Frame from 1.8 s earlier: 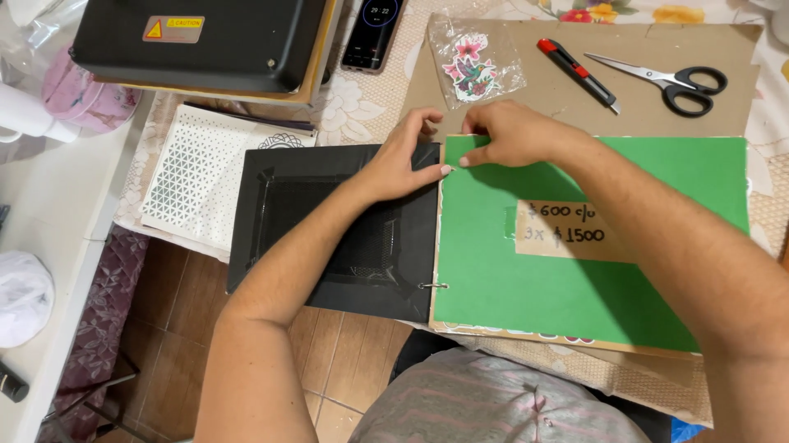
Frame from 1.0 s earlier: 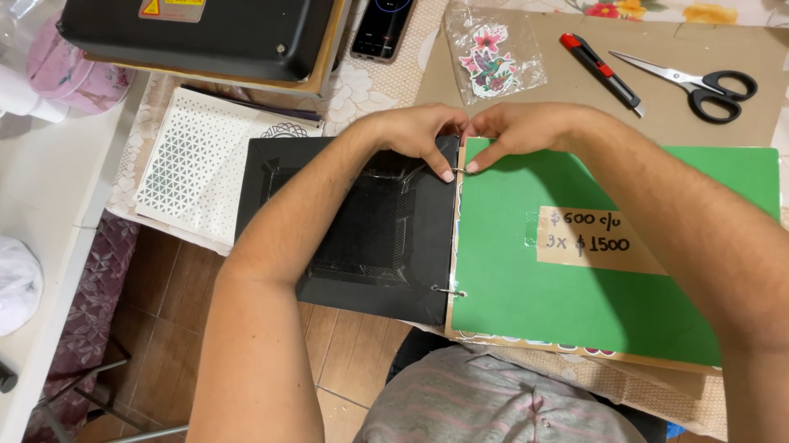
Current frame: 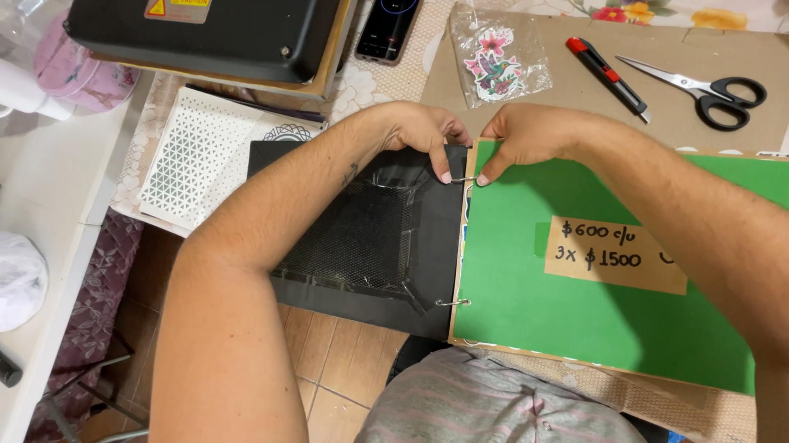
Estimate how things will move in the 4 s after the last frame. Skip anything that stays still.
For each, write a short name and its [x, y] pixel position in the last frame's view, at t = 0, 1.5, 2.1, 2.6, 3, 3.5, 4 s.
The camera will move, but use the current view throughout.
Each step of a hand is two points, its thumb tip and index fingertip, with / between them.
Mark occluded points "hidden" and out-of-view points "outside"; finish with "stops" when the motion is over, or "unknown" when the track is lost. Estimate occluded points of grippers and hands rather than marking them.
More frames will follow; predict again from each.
ring binder with black cover and green page: [505, 250] [504, 253] [504, 255] [513, 245] [524, 231] stops
left hand: [449, 176]/[468, 151] [453, 179]/[468, 178] [442, 177]/[453, 179] [464, 169]/[458, 164] [491, 155]/[495, 153] [467, 281]/[464, 268] [458, 273]/[447, 268]
right hand: [479, 183]/[483, 170] [479, 182]/[484, 181] [481, 185]/[483, 184] [487, 168]/[499, 168] [513, 168]/[520, 159] [498, 286]/[500, 268] [483, 277]/[494, 281]

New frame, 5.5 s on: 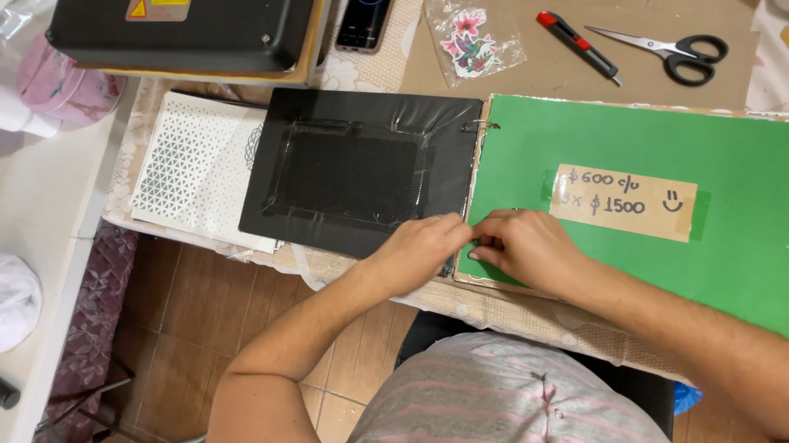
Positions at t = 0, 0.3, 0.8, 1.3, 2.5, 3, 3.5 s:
left hand: [453, 243]/[461, 238] [446, 235]/[447, 238] [419, 277]/[441, 241] [427, 250]/[442, 232] [450, 235]/[451, 242] [444, 246]/[443, 241] [437, 243]/[434, 243]
right hand: [477, 254]/[478, 244] [469, 243]/[471, 239] [464, 236]/[471, 239] [463, 233]/[469, 236] [471, 247]/[471, 240] [463, 243]/[471, 238] [464, 246]/[477, 244]

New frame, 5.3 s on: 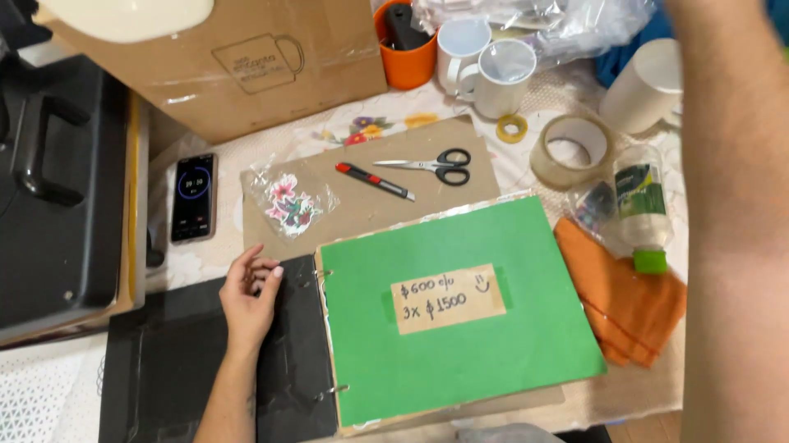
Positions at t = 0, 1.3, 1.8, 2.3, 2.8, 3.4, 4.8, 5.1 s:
red and black utility knife: [375, 181] [375, 181] [375, 181] [375, 181] [375, 181] [375, 181] [362, 169] [402, 265]
brown sticker sheet with Adidas and Lacoste stickers: hidden hidden hidden hidden [478, 292] [487, 303] [476, 271] [470, 277]
brown sticker sheet with butterfly and heart stickers: hidden hidden hidden hidden [486, 422] [464, 408] stops
left hand: [275, 271]/[261, 249] [280, 265]/[270, 244] [285, 265]/[275, 246] [284, 260]/[281, 247] [282, 269]/[286, 261] [355, 238]/[355, 240] [357, 258]/[364, 248] [350, 254]/[362, 246]

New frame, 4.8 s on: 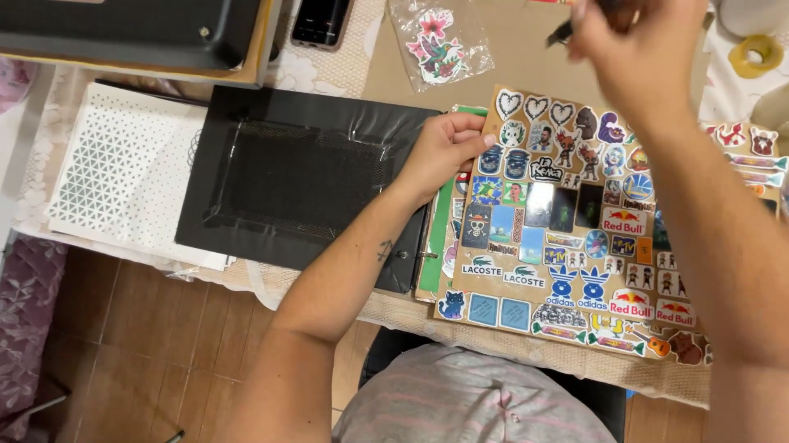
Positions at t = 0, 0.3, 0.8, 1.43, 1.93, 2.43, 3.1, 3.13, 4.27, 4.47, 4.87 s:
red and black utility knife: [577, 22] [577, 155] [569, 155] [564, 157] [597, 138] [611, 225] [627, 334] [625, 338] [653, 165] [658, 136] [572, 71]
brown sticker sheet with Adidas and Lacoste stickers: [610, 207] [602, 210] [593, 211] [588, 213] [588, 206] [590, 214] [608, 216] [610, 216] [379, 150] [247, 214] [298, 244]
left hand: [492, 137]/[500, 131] [489, 129]/[503, 127] [492, 128]/[504, 121] [490, 128]/[501, 111] [494, 127]/[502, 127] [470, 249]/[477, 193] [452, 230]/[463, 190] [448, 230]/[471, 197] [385, 245]/[385, 229] [319, 320]/[296, 286] [277, 327]/[268, 302]
right hand: [574, 12]/[592, 20] [520, 132]/[522, 128] [516, 135]/[517, 135] [513, 137]/[512, 137] [553, 98]/[555, 80] [653, 61]/[663, 102] [582, 323]/[606, 299] [589, 320]/[608, 302] unknown

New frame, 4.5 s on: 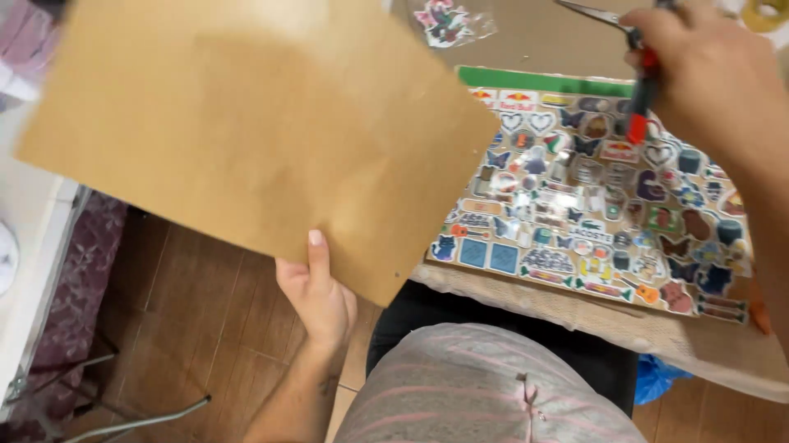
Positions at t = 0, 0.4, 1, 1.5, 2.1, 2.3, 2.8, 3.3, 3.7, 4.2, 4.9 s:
red and black utility knife: [646, 76] [578, 32] [533, 21] stops
brown sticker sheet with Adidas and Lacoste stickers: [253, 129] [305, 181] [310, 164] [320, 160] [333, 142] [332, 142] [328, 141] [315, 136] [313, 134] [323, 143] [324, 142]
left hand: [312, 233]/[296, 208] [281, 251]/[276, 234] [302, 237]/[300, 223] [299, 220]/[299, 206] [352, 207]/[325, 190] [352, 206]/[324, 188] [349, 203]/[325, 184] [347, 214]/[342, 212] [401, 224]/[401, 225] [397, 216]/[392, 212] [405, 259]/[408, 255]
right hand: [646, 47]/[633, 16] [597, 36]/[597, 22] [427, 90]/[427, 87] [416, 110]/[435, 127] [439, 82]/[438, 82] [439, 93]/[430, 82] [439, 85]/[426, 78] [405, 91]/[411, 79] [428, 211]/[428, 207] [429, 209]/[426, 209] [514, 230]/[522, 193]

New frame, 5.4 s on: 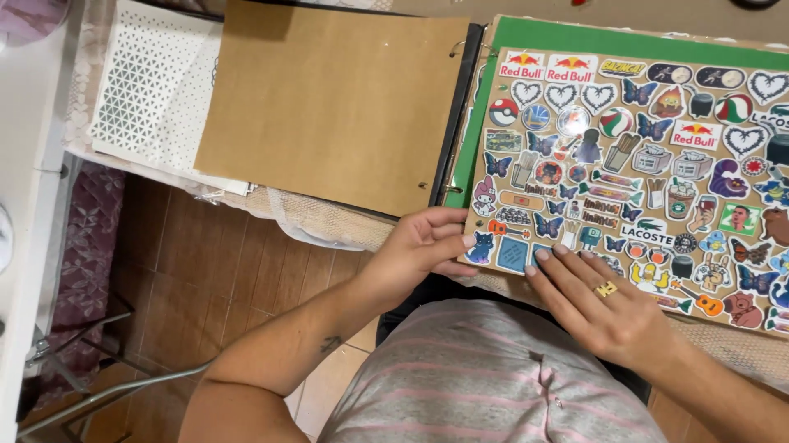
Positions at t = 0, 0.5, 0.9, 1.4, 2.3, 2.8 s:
brown sticker sheet with butterfly and heart stickers: [635, 185] [657, 189] [666, 170] [251, 25] [330, 113] [330, 110]
left hand: [473, 240]/[484, 218] [473, 240]/[465, 220] [529, 233]/[549, 198] [354, 193]/[347, 192] [364, 188]/[367, 174] [371, 189]/[377, 179]
right hand: [548, 296]/[530, 269] [608, 296]/[593, 267] [606, 264]/[591, 237] [640, 55]/outside [468, 25]/[461, 13] [465, 4]/[458, 10]

